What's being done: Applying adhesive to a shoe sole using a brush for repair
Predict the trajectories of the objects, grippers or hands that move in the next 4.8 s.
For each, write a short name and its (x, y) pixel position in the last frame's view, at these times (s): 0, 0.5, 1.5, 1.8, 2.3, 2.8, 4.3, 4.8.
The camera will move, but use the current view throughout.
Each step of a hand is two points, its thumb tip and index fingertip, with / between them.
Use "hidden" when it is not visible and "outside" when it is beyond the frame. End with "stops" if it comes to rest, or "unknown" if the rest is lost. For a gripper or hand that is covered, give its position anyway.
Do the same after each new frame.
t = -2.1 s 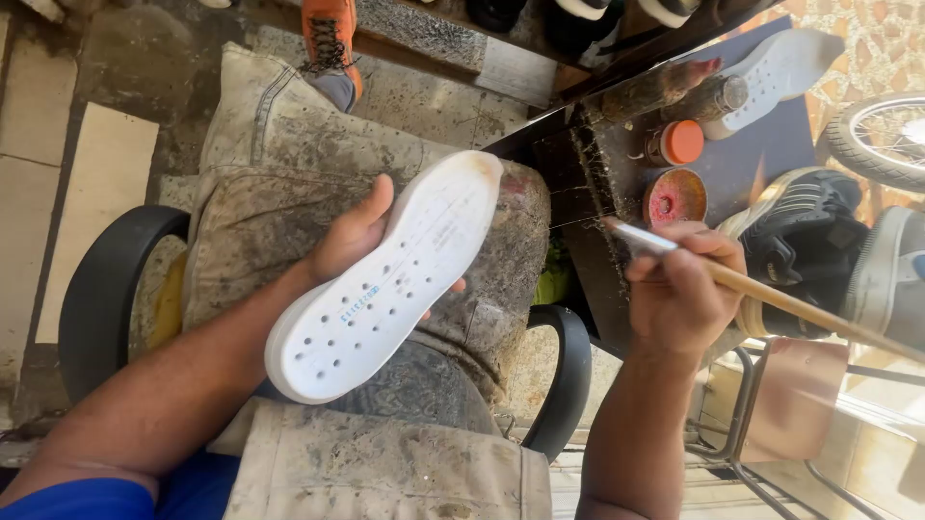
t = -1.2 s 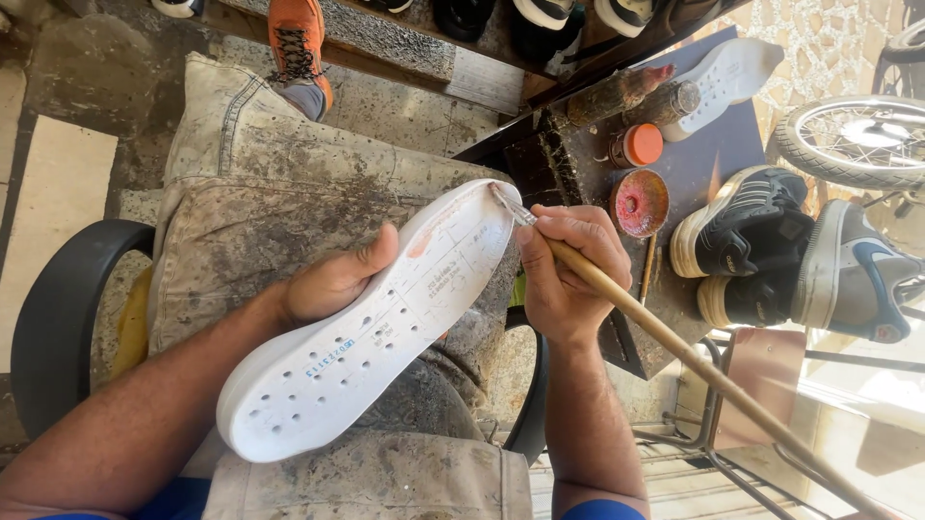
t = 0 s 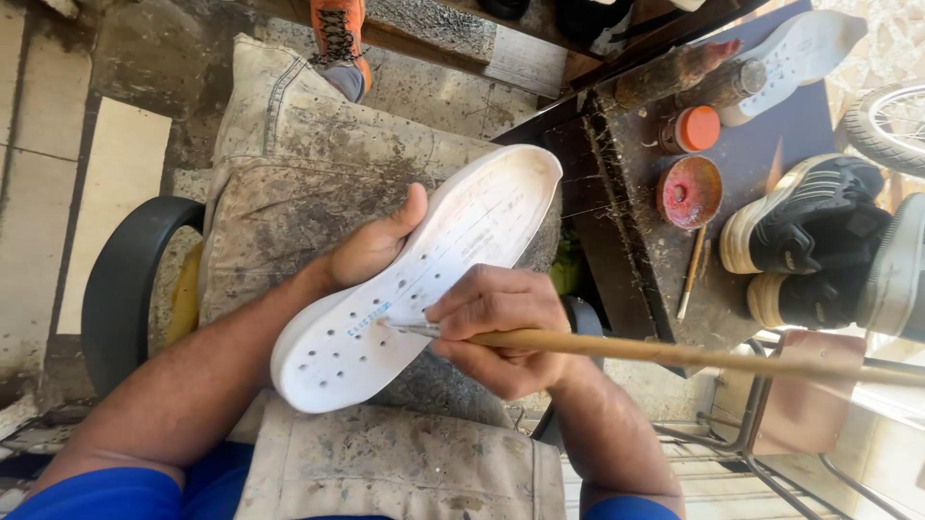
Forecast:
white perforated shoe sole: (416, 280) (423, 260) (415, 286) (416, 285) (431, 277) (446, 293) (445, 242) (444, 274)
long wooden-handled brush: (650, 351) (623, 295) (702, 339) (713, 325) (762, 356) (865, 257) (911, 298) (672, 217)
left hand: (420, 202)/(488, 250) (426, 171)/(497, 221) (419, 215)/(477, 247) (421, 217)/(478, 246) (435, 198)/(466, 256) (433, 235)/(480, 262) (382, 314)/(400, 209) (387, 288)/(421, 248)
right hand: (431, 342)/(441, 341) (469, 255)/(488, 253) (533, 207)/(539, 234) (517, 221)/(518, 237) (545, 318)/(528, 325) (725, 213)/(731, 204) (857, 251)/(897, 270) (534, 244)/(536, 242)

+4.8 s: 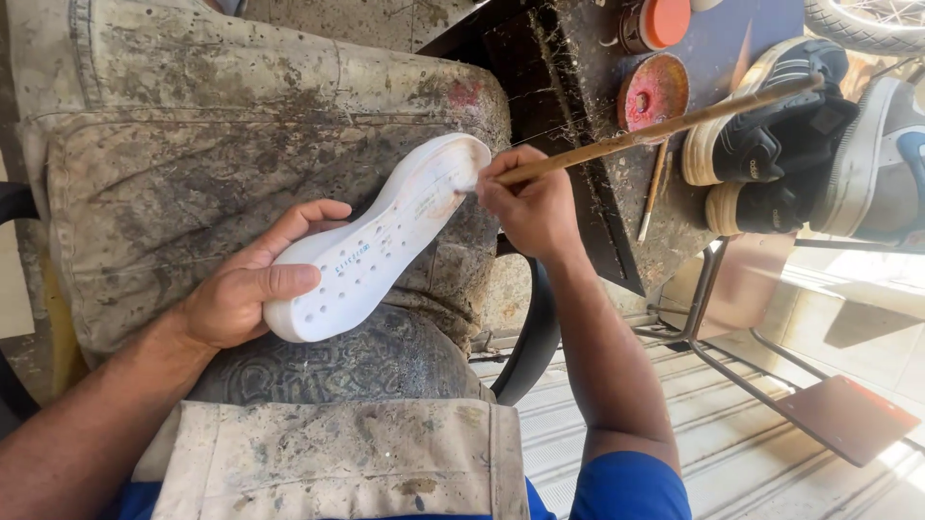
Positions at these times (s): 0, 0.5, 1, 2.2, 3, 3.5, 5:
white perforated shoe sole: (380, 243) (384, 245) (382, 242) (390, 238) (384, 243) (384, 245) (394, 217)
long wooden-handled brush: (639, 137) (591, 218) (636, 147) (603, 183) (596, 237) (613, 235) (847, 144)
left hand: (309, 277)/(347, 211) (315, 294)/(354, 228) (323, 300)/(362, 228) (324, 297)/(361, 226) (319, 292)/(358, 225) (315, 289)/(355, 227) (326, 292)/(314, 182)
right hand: (483, 185)/(485, 183) (437, 253)/(448, 246) (478, 188)/(480, 190) (442, 240)/(453, 234) (493, 163)/(489, 176) (500, 174)/(497, 183) (709, 97)/(722, 100)

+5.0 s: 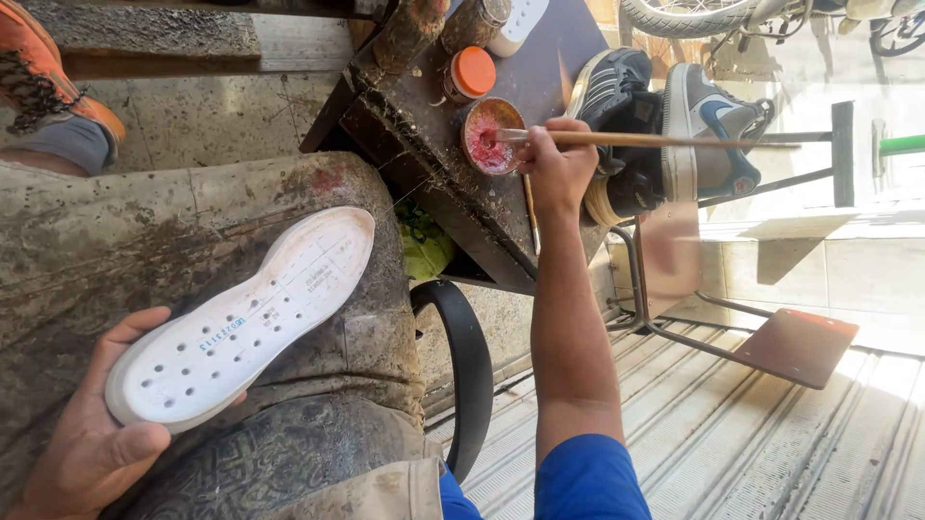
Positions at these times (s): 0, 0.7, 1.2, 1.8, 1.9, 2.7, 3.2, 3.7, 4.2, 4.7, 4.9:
white perforated shoe sole: (249, 321) (240, 308) (241, 294) (202, 341) (190, 343) (175, 383) (185, 350) (179, 343) (178, 393) (188, 345) (252, 326)
long wooden-handled brush: (647, 140) (574, 197) (499, 268) (468, 320) (494, 335) (499, 296) (502, 353) (473, 312) (395, 360) (509, 246) (662, 210)
left hand: (164, 420)/(168, 310) (205, 413)/(141, 301) (210, 383)/(124, 272) (117, 328)/(128, 222) (67, 279)/(130, 228) (114, 268)/(167, 289) (82, 245)/(175, 257) (58, 244)/(176, 237) (56, 225)/(143, 254) (108, 232)/(172, 256) (213, 299)/(296, 297)
right hand: (533, 130)/(544, 130) (542, 164)/(553, 166) (374, 280)/(407, 259) (206, 298)/(227, 284) (190, 309)/(211, 302) (227, 279)/(236, 282) (261, 345)/(265, 357) (277, 425)/(288, 425) (200, 244)/(196, 272) (331, 345)/(341, 345) (527, 173)/(538, 168)

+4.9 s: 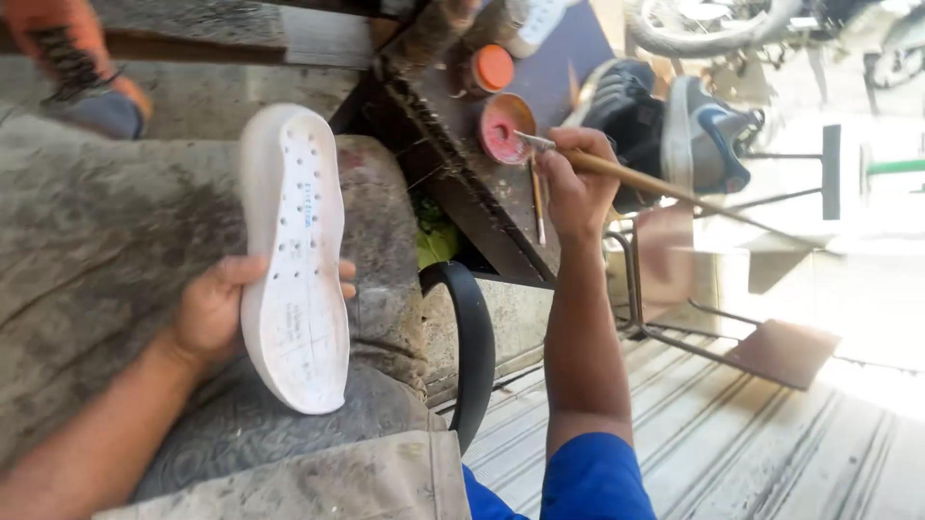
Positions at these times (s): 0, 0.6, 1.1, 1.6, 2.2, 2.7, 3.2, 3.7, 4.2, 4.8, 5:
white perforated shoe sole: (296, 260) (274, 291) (258, 225) (261, 166) (322, 156) (318, 93) (304, 136) (295, 140) (302, 145) (295, 131) (284, 133)
long wooden-handled brush: (665, 189) (650, 141) (648, 183) (516, 161) (516, 122) (529, 233) (522, 223) (514, 231) (504, 262) (511, 193) (496, 210)
left hand: (268, 229)/(335, 241) (191, 198)/(286, 235) (150, 263)/(206, 165) (266, 250)/(224, 94) (336, 231)/(303, 74) (343, 145)/(349, 125) (263, 145)/(352, 159) (272, 149)/(340, 158) (291, 169)/(324, 148) (292, 194)/(325, 153) (280, 187)/(315, 157)
right hand: (544, 152)/(555, 147) (550, 124)/(559, 127) (598, 131)/(588, 152) (384, 186)/(391, 178) (389, 177)/(398, 174) (373, 204)/(382, 200) (340, 243)/(359, 231) (339, 253)/(357, 246) (330, 252)/(348, 244) (327, 264)/(330, 257) (346, 263)/(357, 248)

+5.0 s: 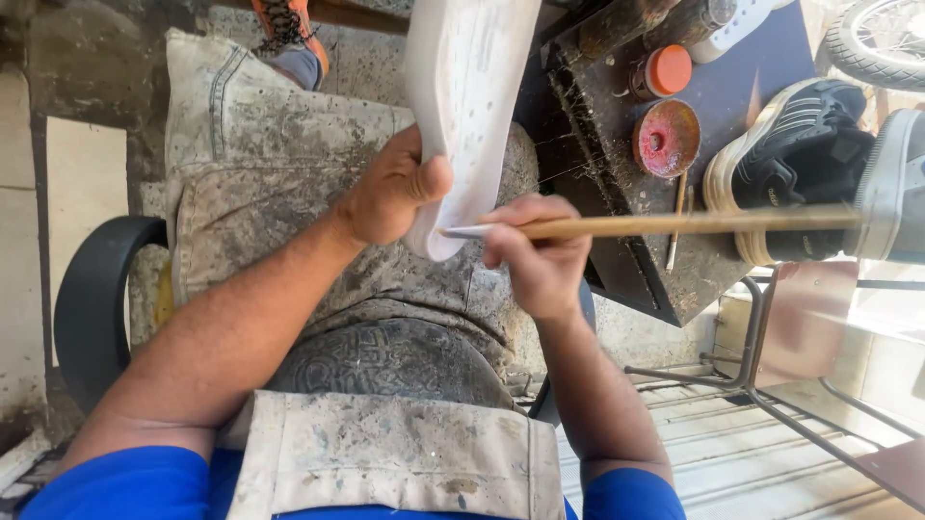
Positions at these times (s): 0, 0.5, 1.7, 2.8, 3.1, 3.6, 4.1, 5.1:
white perforated shoe sole: (465, 108) (468, 145) (413, 187) (412, 206) (423, 217) (408, 213) (418, 214) (386, 203)
long wooden-handled brush: (658, 224) (688, 360) (855, 160) (675, 308) (662, 273) (616, 297) (649, 275) (647, 262)
left hand: (451, 160)/(484, 136) (428, 124)/(505, 177) (447, 251)/(465, 158) (413, 263)/(443, 178) (417, 262)/(443, 175) (411, 248)/(431, 167) (421, 251)/(434, 184) (403, 260)/(424, 207)
right hand: (488, 243)/(501, 232) (450, 257)/(458, 245) (717, 131)/(737, 135) (451, 273)/(463, 270) (452, 221)/(465, 230) (455, 250)/(472, 246) (458, 260)/(470, 271) (452, 295)/(468, 288)

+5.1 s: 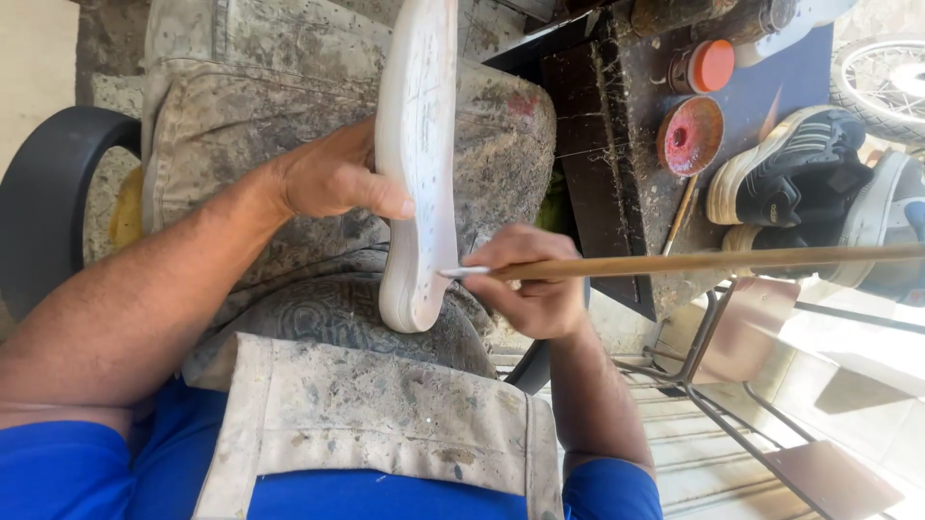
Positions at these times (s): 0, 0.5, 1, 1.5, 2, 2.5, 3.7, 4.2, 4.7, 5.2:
white perforated shoe sole: (419, 156) (436, 185) (440, 164) (431, 139) (423, 133) (454, 195) (449, 225) (459, 221) (445, 215) (490, 218)
long wooden-handled brush: (682, 261) (702, 263) (827, 317) (835, 187) (829, 209) (765, 210) (723, 256) (723, 179) (741, 227) (884, 205)
left hand: (430, 221)/(457, 167) (415, 236)/(460, 197) (407, 202)/(488, 133) (389, 92)/(468, 93) (378, 70)/(459, 67) (418, 43)/(527, 84) (438, 76)/(536, 132) (453, 83)/(545, 143) (432, 84)/(509, 128) (467, 244)/(509, 234)
right hand: (472, 266)/(490, 260) (472, 226)/(485, 237) (658, 229)/(651, 232) (711, 145)/(716, 144) (747, 146)/(742, 159) (552, 169)/(576, 153) (526, 184)/(523, 194) (521, 160)/(522, 176) (519, 184)/(525, 182) (727, 159)/(738, 155)

